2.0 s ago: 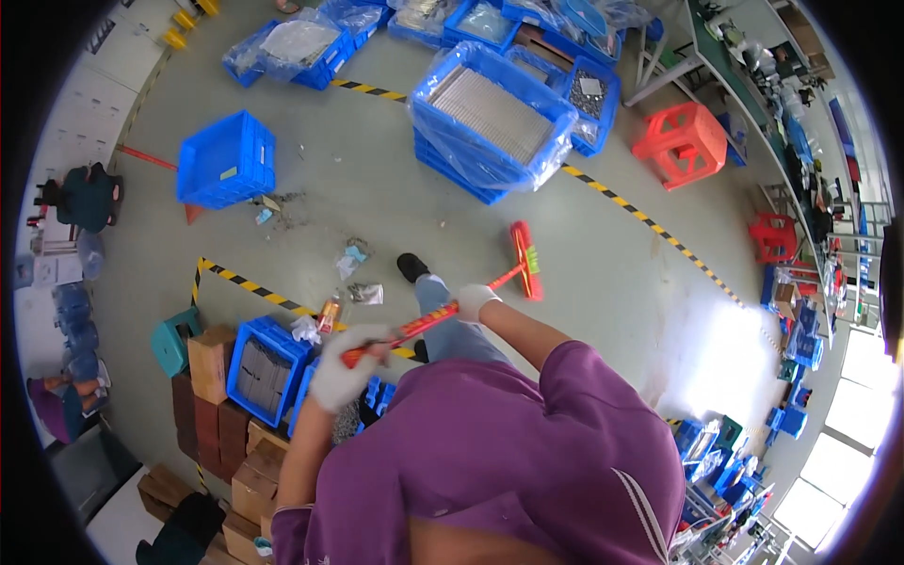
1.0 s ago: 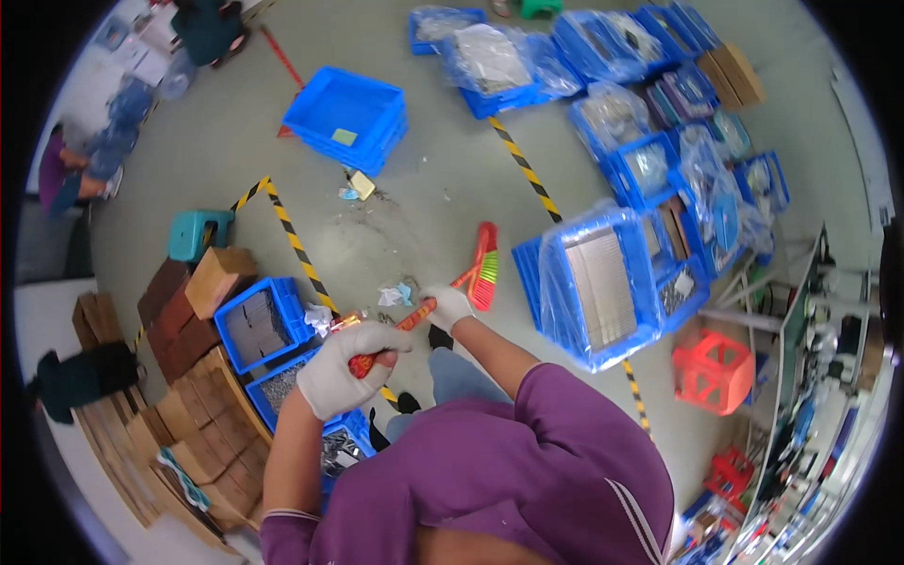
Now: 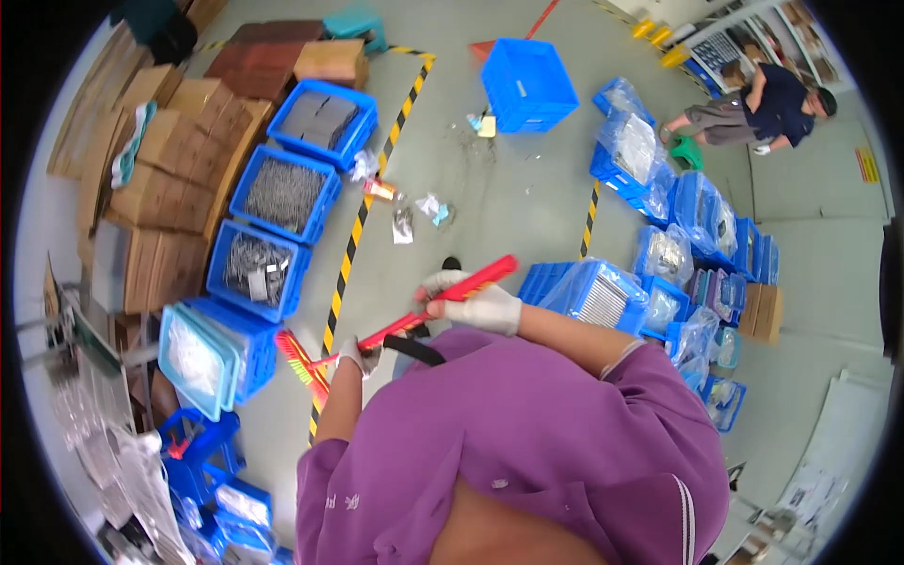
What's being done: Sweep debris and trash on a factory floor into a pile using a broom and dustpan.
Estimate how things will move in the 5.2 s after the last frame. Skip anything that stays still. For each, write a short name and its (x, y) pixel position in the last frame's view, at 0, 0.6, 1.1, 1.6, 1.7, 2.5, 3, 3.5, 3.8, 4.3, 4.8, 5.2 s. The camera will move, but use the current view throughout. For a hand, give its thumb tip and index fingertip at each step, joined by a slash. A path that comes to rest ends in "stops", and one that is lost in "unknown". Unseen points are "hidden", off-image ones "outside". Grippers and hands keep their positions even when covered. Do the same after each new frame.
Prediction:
red broom with green bristles: (328, 360) (445, 178) (420, 181) (427, 101) (445, 70) (467, 68) (477, 207) (436, 364) (466, 273) (475, 285) (554, 203) (596, 229)
small bottle with red-orange label: (383, 189) (382, 176) (452, 47) stops
light blue paper scrap: (441, 215) (441, 215) (441, 215) (441, 215) (441, 215) (441, 215) (441, 215) (441, 215) (441, 215) (441, 215) (513, 143) (495, 141)
left hand: (355, 332)/(366, 338) (470, 185)/(471, 189) (428, 193)/(432, 197) (438, 133)/(440, 138) (452, 112)/(450, 116) (461, 110)/(462, 116) (450, 274)/(435, 284) (291, 204)/(290, 211) (351, 190)/(347, 193) (290, 150)/(286, 146) (401, 111)/(401, 114) (372, 135)/(368, 135)
right hand: (432, 312)/(421, 300) (532, 174)/(527, 169) (539, 120)/(531, 118) (494, 70)/(492, 69) (499, 61)/(499, 58) (487, 107)/(485, 97) (474, 383)/(489, 366) (414, 494)/(422, 478) (446, 392)/(454, 375) (441, 417)/(452, 400) (543, 322)/(547, 305) (596, 308)/(594, 299)

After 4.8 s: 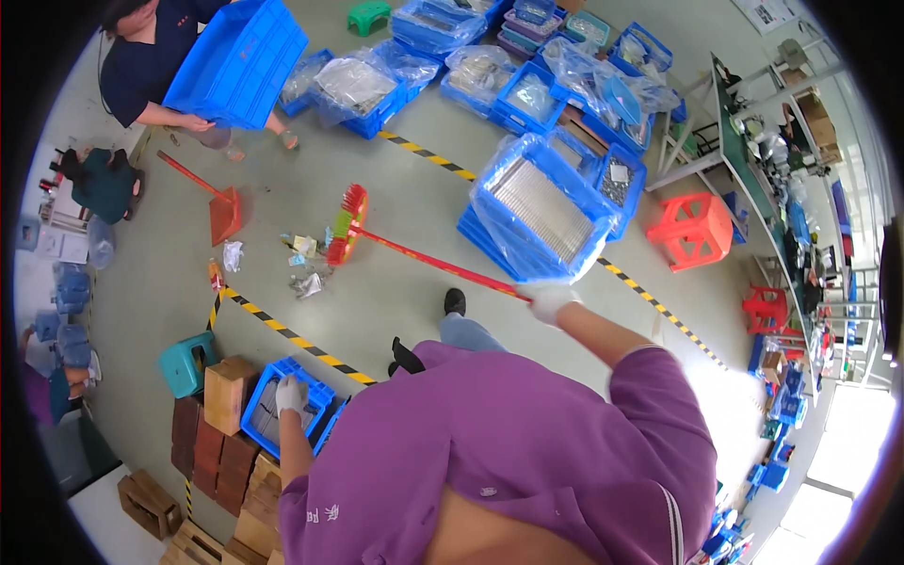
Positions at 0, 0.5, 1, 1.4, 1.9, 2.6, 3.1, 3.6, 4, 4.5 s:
red broom with green bristles: (414, 254) (446, 203) (456, 132) (463, 112) (324, 111) (275, 104) (266, 118) (237, 102) (227, 154) (256, 189)
red long-handled dustpan: (223, 209) (223, 209) (223, 209) (223, 209) (223, 209) (223, 209) (223, 228) (221, 216) (260, 276) (436, 302)
left hand: (298, 380)/(300, 377) (319, 404)/(319, 407) (325, 391)/(319, 395) (292, 335)/(296, 337) (285, 324)/(290, 325) (246, 226)/(259, 226) (161, 185)/(176, 178) (187, 172)/(187, 172) (250, 126)/(246, 137) (396, 165)/(391, 173)
right hand: (534, 302)/(517, 289) (531, 231)/(520, 224) (600, 129)/(587, 124) (566, 94)/(560, 95) (419, 89)/(413, 91) (355, 74)/(349, 75) (320, 73)/(315, 76) (278, 26)/(271, 34) (217, 81)/(215, 93) (225, 150)/(234, 162)

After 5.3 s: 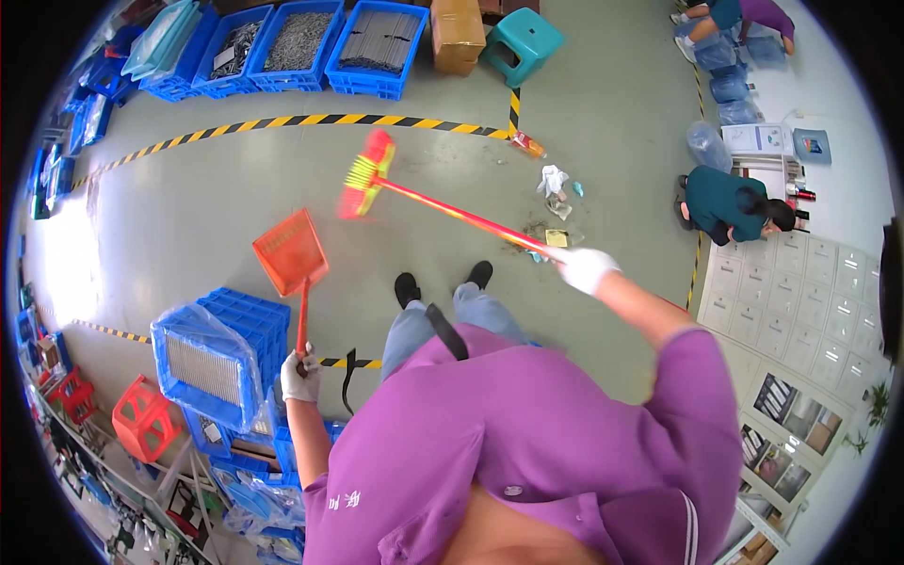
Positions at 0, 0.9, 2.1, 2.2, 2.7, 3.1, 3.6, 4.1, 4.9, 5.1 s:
red broom with green bristles: (449, 209) (621, 239) (657, 240) (646, 243) (583, 295) (456, 295) (554, 281) (524, 326) (603, 370) (623, 391)
red long-handled dustpan: (295, 261) (342, 188) (450, 126) (462, 125) (530, 129) (530, 134) (572, 174) (601, 189) (652, 267) (667, 299)
crumpled white paper: (552, 181) (552, 181) (634, 182) (610, 204) stops
yellow paper scrap: (557, 237) (557, 237) (557, 237) (557, 237) (557, 237) (557, 237) (564, 249) (605, 246) stops
left hand: (298, 351)/(302, 347) (351, 254)/(359, 251) (429, 106)/(431, 113) (442, 94)/(443, 102) (509, 82)/(506, 87) (553, 85)/(543, 93) (598, 102)/(591, 108) (628, 135)/(623, 139) (701, 261)/(693, 266) (712, 302)/(704, 305)
right hand: (563, 265)/(547, 253) (681, 305)/(672, 296) (672, 307)/(667, 291) (654, 314)/(651, 297) (536, 350)/(535, 347) (343, 335)/(361, 329) (498, 276)/(499, 278) (471, 342)/(481, 336) (576, 367)/(574, 365) (594, 385)/(595, 382)

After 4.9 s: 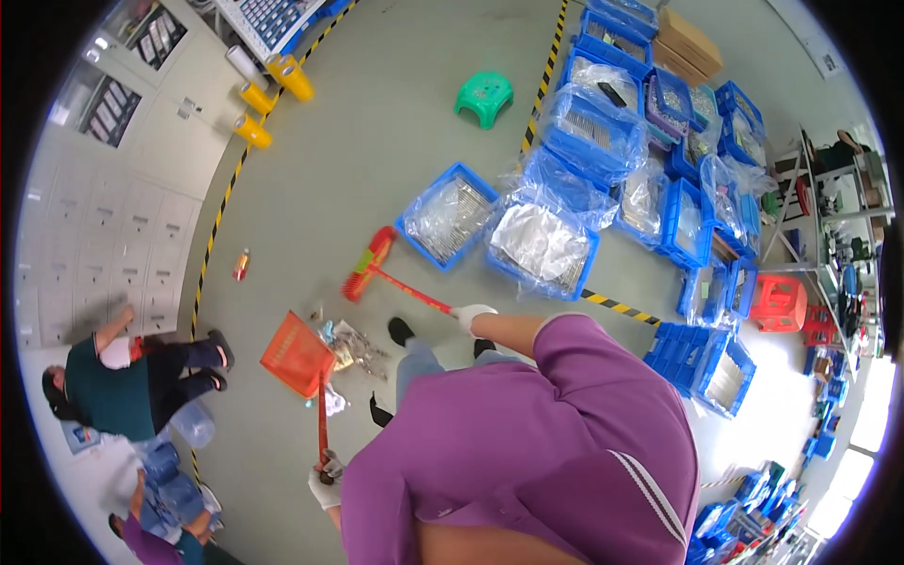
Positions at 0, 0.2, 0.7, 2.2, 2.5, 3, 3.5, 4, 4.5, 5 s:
red broom with green bristles: (411, 290) (371, 230) (476, 137) outside outside outside outside outside (520, 5) (508, 0)
red long-handled dustpan: (302, 359) (265, 295) (268, 145) outside outside outside outside outside outside outside
left hand: (315, 463)/(321, 452) (266, 391)/(273, 383) (221, 210)/(229, 208) outside outside outside outside outside stops
right hand: (460, 320)/(453, 312) (424, 270)/(416, 262) (479, 181)/(480, 179) outside outside outside outside outside (494, 6)/(499, 11) outside/(478, 6)

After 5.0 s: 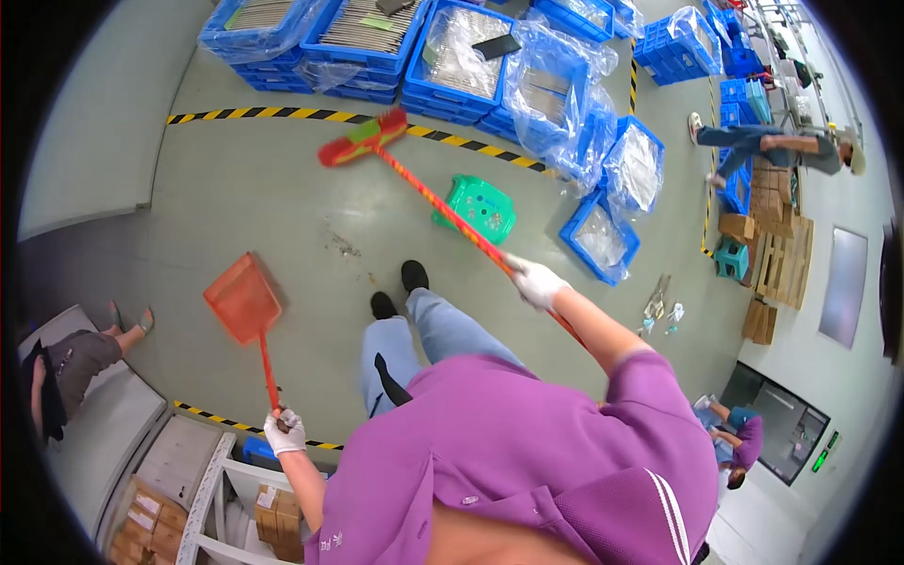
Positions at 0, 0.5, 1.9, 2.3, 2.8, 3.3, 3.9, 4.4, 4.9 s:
red broom with green bristles: (431, 198) (461, 297) (563, 372) (518, 304) (522, 255) (547, 359) (573, 317) (507, 359) (365, 298)
red long-handled dustpan: (247, 307) (285, 314) (285, 339) (291, 330) (300, 318) (294, 324) (323, 359) (333, 397) (334, 415)
small green plastic stool: (477, 209) (477, 209) (477, 209) (411, 156) (331, 140) stops
left hand: (269, 409)/(274, 405) (300, 409)/(302, 407) (279, 395)/(283, 396) (279, 396)/(283, 397) (282, 408)/(285, 408) (281, 413)/(284, 410) (316, 449)/(321, 449) (379, 473)/(375, 469) (395, 496)/(391, 491)
right hand: (514, 274)/(502, 257) (539, 364)/(525, 338) (586, 430)/(584, 413) (561, 382)/(553, 360) (532, 324)/(531, 304) (575, 434)/(572, 415) (584, 372)/(581, 356) (581, 402)/(569, 383) (432, 321)/(421, 308)

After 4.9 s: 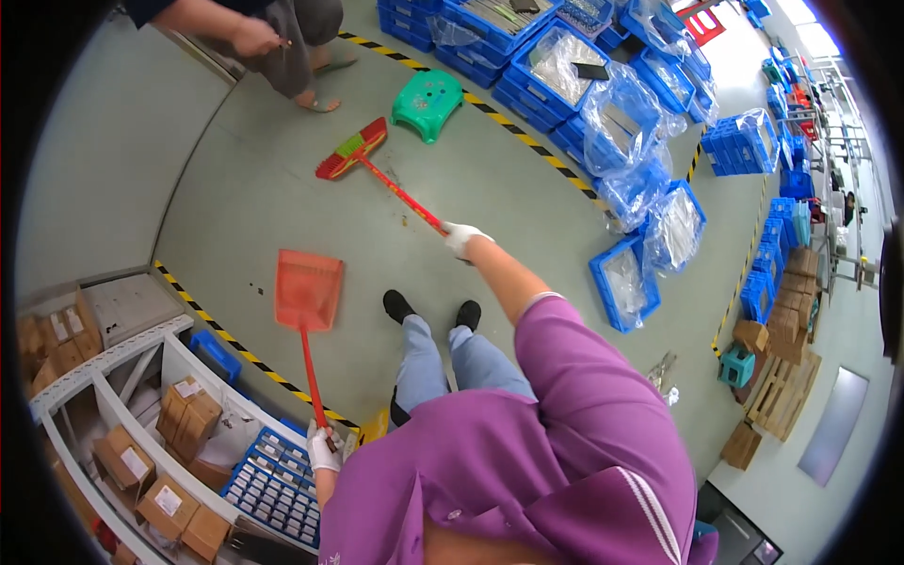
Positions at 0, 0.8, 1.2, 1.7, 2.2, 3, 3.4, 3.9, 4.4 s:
red broom with green bristles: (401, 194) (537, 269) (540, 318) (512, 326) (377, 264) (275, 192) (192, 175) (129, 225) (127, 274)
red long-handled dustpan: (308, 298) (307, 291) (309, 289) (282, 303) (241, 316) (202, 310) (179, 316) (181, 319) (200, 304)
left hand: (323, 424)/(321, 416) (277, 379)/(281, 378) (272, 372)/(276, 371) (282, 383)/(285, 384) (258, 404)/(258, 402) (215, 366)/(216, 364) (205, 356)/(206, 354) (206, 334)/(208, 331) (203, 238)/(202, 238)
right hand: (453, 242)/(446, 231) (582, 366)/(578, 349) (574, 401)/(573, 387) (584, 426)/(579, 410) (470, 325)/(463, 308) (350, 184)/(344, 180) (232, 139)/(229, 142) (135, 168)/(138, 174) (96, 223)/(102, 232)

